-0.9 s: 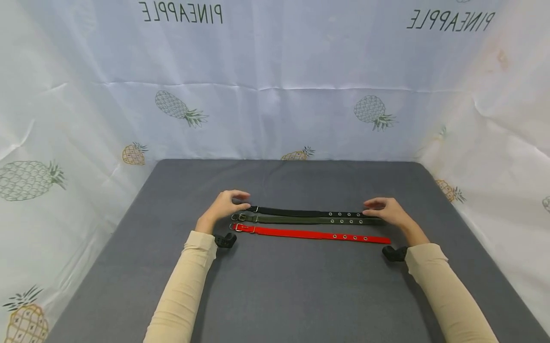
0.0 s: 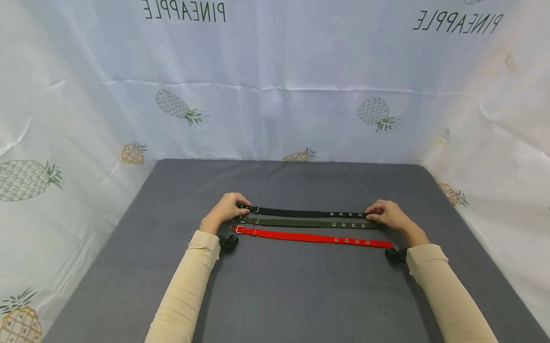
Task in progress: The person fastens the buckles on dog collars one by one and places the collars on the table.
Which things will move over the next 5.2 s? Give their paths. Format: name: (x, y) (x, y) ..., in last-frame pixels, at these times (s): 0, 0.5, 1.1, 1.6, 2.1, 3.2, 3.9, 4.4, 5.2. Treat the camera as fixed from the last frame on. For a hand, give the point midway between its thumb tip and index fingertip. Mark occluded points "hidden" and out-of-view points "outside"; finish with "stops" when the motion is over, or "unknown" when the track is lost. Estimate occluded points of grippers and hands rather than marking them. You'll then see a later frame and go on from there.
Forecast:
black dog collar: (308, 213) (303, 203) (300, 192) (299, 194) (296, 204) stops
left hand: (248, 210) (241, 203) (236, 195) (239, 190) (246, 185) (268, 189) (278, 187) (281, 190) (286, 200)
right hand: (370, 218) (367, 206) (368, 200) (362, 193) (347, 186) (315, 188) (303, 191) (298, 192) (300, 197)

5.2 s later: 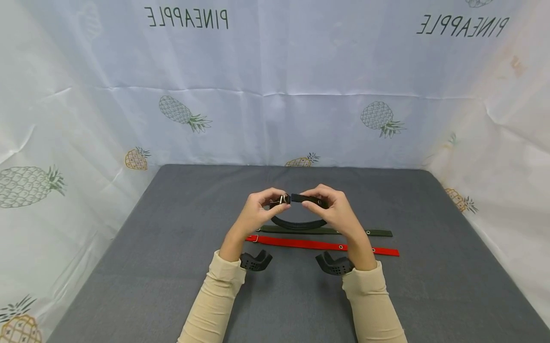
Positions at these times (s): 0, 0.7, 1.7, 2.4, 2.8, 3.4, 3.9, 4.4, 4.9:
right hand: (303, 202) (301, 207) (296, 211) (291, 208) (296, 202) stops

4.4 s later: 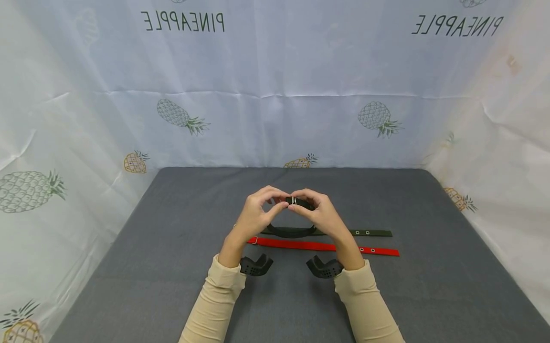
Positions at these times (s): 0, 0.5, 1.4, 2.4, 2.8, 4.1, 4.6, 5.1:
left hand: (289, 204) (282, 199) (266, 187) (268, 187) (279, 194) (288, 202) stops
right hand: (289, 205) (289, 202) (293, 200) (298, 197) (298, 197) (293, 198) stops

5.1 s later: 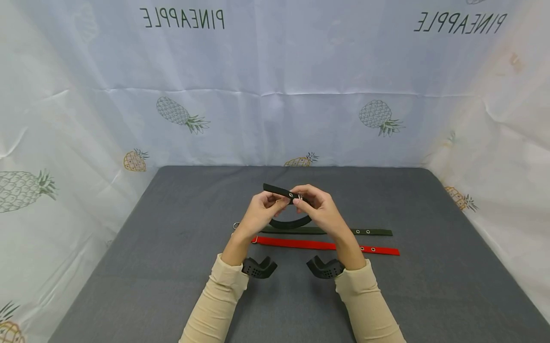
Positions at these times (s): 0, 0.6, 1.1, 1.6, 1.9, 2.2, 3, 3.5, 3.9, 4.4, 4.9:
right hand: (292, 198) (291, 198) (293, 202) (292, 200) (294, 199) (299, 200) (298, 196) (304, 194) (303, 193) (301, 195) (301, 198)

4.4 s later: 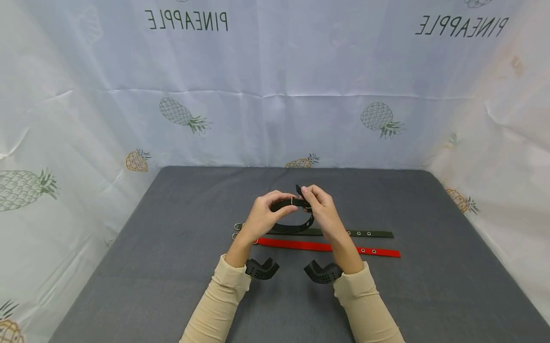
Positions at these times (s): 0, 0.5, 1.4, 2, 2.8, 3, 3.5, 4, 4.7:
left hand: (296, 205) (296, 206) (292, 206) (294, 207) (292, 205) (290, 203) (292, 204) (285, 196) (282, 195)
right hand: (303, 196) (303, 199) (301, 202) (300, 204) (300, 201) (302, 203) (302, 207) (303, 199) (306, 200)

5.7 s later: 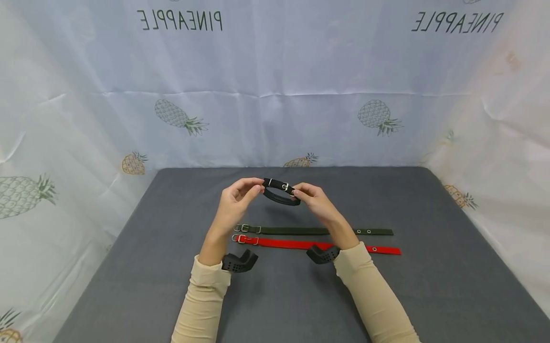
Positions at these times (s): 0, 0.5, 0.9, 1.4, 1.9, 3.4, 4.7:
black dog collar: (282, 191) (272, 186) (269, 185) (266, 186) (261, 191) (261, 197) (261, 197)
left hand: (261, 187) (253, 183) (251, 183) (250, 183) (250, 183) (249, 183) (241, 212)
right hand: (291, 193) (281, 190) (276, 188) (268, 191) (261, 199) (276, 203) (347, 215)

